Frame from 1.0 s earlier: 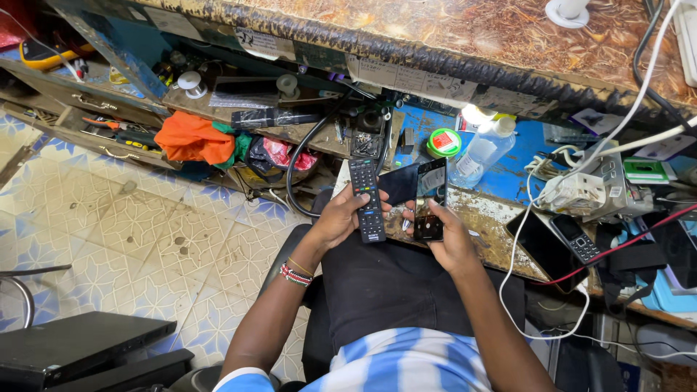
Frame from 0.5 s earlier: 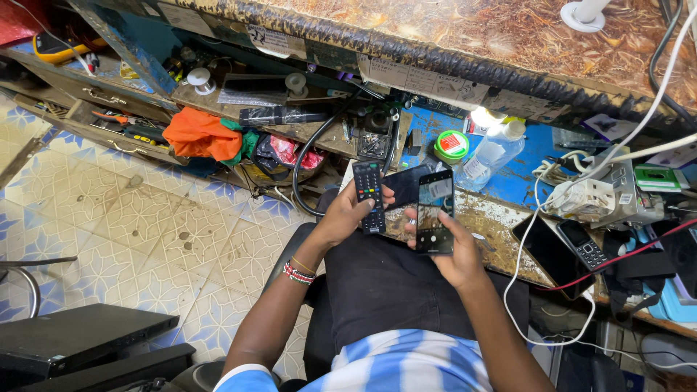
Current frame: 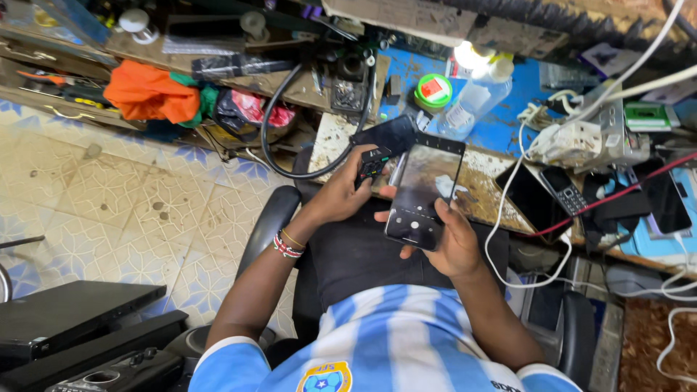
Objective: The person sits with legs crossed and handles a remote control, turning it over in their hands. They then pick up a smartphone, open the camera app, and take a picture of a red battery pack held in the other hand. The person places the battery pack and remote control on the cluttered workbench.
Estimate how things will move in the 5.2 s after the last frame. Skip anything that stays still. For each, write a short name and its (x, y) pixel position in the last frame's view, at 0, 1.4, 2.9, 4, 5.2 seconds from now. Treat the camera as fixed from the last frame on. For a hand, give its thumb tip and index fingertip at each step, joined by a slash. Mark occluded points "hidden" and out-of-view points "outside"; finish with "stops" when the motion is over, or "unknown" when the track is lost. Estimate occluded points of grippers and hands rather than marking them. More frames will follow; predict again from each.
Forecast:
black smartphone with lit screen: (425, 192) (380, 211) (378, 206) (383, 214) (383, 216)
left hand: (369, 179)/(376, 145) (385, 200)/(384, 190) (386, 209)/(389, 212) (383, 204)/(391, 185) (385, 204)/(395, 183)
right hand: (438, 201)/(399, 186) (410, 223)/(358, 211) (403, 217)/(357, 205) (413, 230)/(365, 219) (413, 229)/(364, 218)

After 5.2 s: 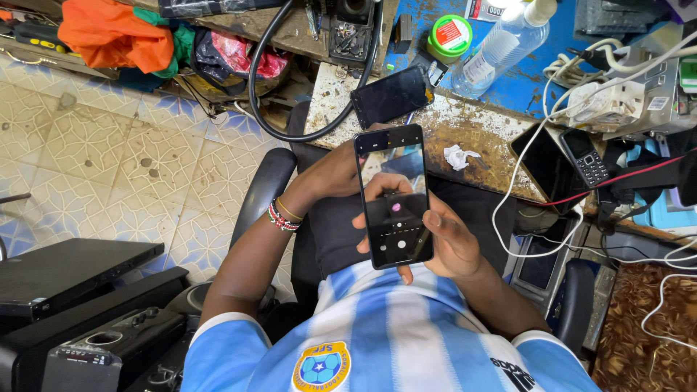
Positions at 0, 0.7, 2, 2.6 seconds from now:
black smartphone with lit screen: (393, 196) (396, 191) (389, 184) (479, 152)
left hand: (392, 174)/(405, 149) (394, 173)/(400, 144) (393, 163)/(405, 127) (380, 128)/(389, 120)
right hand: (431, 217)/(370, 196) (433, 211)/(370, 184) (410, 250)/(391, 181) (488, 167)/(483, 149)

